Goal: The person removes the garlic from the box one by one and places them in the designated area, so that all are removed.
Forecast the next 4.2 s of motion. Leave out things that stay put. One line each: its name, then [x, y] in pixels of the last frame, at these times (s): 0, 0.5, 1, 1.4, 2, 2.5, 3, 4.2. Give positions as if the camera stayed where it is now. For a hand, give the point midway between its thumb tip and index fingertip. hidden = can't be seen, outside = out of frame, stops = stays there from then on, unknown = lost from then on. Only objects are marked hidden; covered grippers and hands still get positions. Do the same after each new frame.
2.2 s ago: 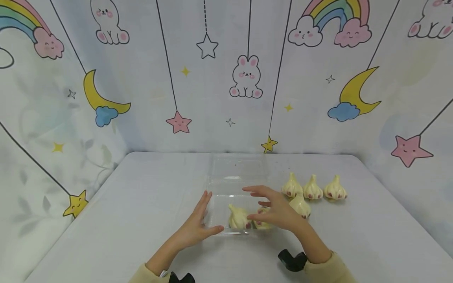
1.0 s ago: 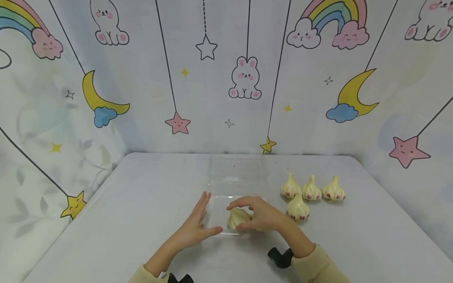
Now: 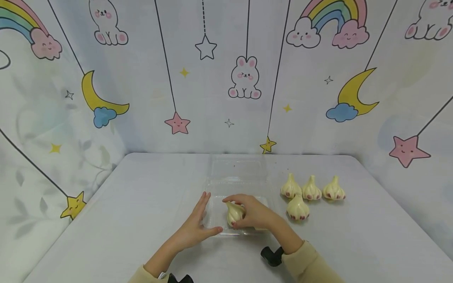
cream garlic bulb with purple spots: [236, 215] [236, 212] [237, 208] [240, 205] [247, 202] [256, 199] [268, 197] [299, 196]
right hand: [229, 215] [229, 212] [232, 206] [235, 203] [243, 199] [253, 195] [266, 193] [298, 190]

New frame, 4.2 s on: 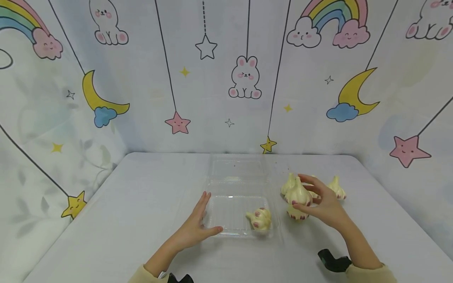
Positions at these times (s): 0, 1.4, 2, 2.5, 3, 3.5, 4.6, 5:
cream garlic bulb with purple spots: [299, 196] [322, 199] [321, 203] [321, 206] stops
right hand: [298, 190] [321, 195] [321, 199] [321, 202] [320, 203] [323, 200] [321, 190] [308, 191]

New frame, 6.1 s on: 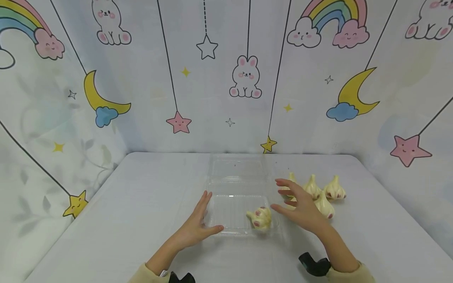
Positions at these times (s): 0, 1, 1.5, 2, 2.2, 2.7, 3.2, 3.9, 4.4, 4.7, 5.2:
cream garlic bulb with purple spots: [260, 219] [260, 219] [260, 219] [260, 219] [260, 219] [256, 217] [254, 214] [259, 202] [270, 199] [277, 200] [287, 198]
right hand: [275, 195] [257, 199] [254, 203] [251, 206] [251, 208] [250, 216] [248, 213] [253, 201] [263, 198] [270, 196] [282, 194]

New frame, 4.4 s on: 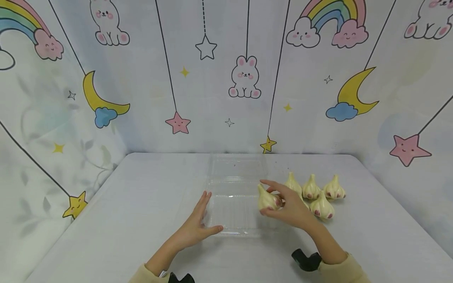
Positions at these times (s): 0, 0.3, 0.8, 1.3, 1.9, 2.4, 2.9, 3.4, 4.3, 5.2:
cream garlic bulb with purple spots: [269, 200] [276, 200] [286, 198] [297, 195] [311, 194] [324, 193] [334, 194] [341, 195] [345, 203] [343, 207]
right hand: [262, 198] [270, 196] [281, 194] [295, 191] [310, 189] [324, 188] [334, 188] [342, 188] [346, 196] [344, 200]

